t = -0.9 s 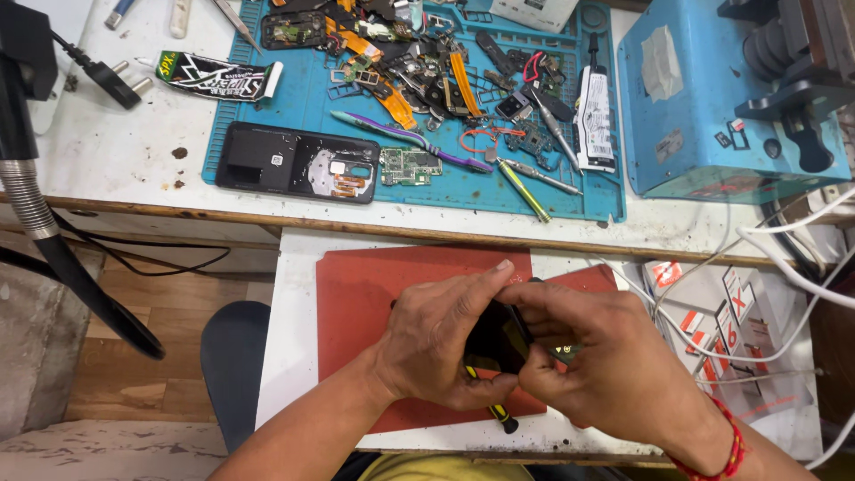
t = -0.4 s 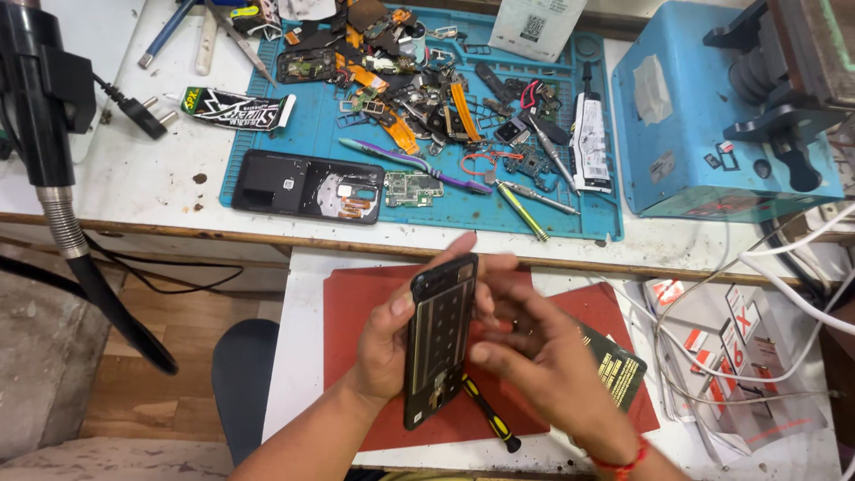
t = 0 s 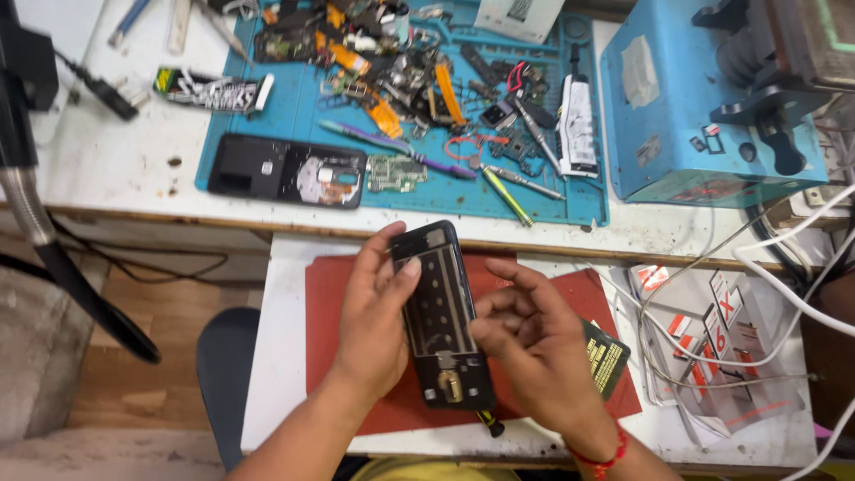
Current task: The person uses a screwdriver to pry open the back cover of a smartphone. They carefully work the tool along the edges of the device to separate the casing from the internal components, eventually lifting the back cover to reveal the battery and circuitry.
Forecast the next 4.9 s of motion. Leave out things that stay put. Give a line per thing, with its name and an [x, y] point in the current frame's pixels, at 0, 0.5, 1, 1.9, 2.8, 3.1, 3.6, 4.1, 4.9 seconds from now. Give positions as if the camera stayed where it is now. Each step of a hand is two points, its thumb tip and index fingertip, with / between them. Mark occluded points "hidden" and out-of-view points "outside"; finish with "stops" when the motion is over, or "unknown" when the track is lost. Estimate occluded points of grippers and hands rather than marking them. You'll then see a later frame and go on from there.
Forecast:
black smartphone with exposed back: [441, 315] [484, 323] [445, 316] [430, 305] [453, 329] [445, 336] [444, 339] [444, 341] [454, 355]
yellow and black screwdriver: [489, 421] [489, 421] [489, 421] [481, 390] [551, 278] [521, 286] [522, 300] [523, 303] [540, 320]
left hand: [411, 264]/[406, 228] [421, 327]/[420, 276] [414, 289]/[381, 263] [465, 352]/[433, 250] [439, 256]/[497, 259] [433, 262]/[489, 262] [438, 267]/[492, 268] [440, 269]/[492, 272] [443, 270]/[511, 283]
right hand: [479, 330]/[489, 273] [474, 339]/[484, 317] [475, 370]/[481, 309] [472, 407]/[482, 368] [557, 310]/[567, 297] [540, 310]/[549, 296] [544, 323]/[552, 310] [542, 327]/[551, 320] [564, 333]/[577, 327]

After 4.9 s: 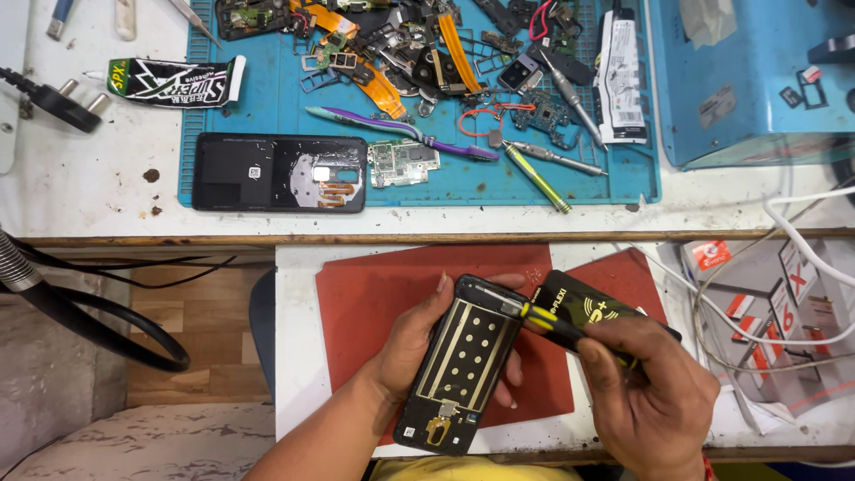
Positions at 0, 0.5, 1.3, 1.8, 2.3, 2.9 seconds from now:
yellow and black screwdriver: [558, 327] [606, 330] [610, 334] [610, 334] [565, 386] [570, 363]
left hand: [444, 271]/[524, 277] [449, 276]/[528, 284] [443, 273]/[531, 278] [428, 276]/[514, 277] stops
right hand: [586, 339]/[603, 332] [634, 331]/[646, 331] [659, 357]/[671, 329] [629, 369]/[645, 344] [549, 387]/[555, 364] [565, 369]/[567, 343]

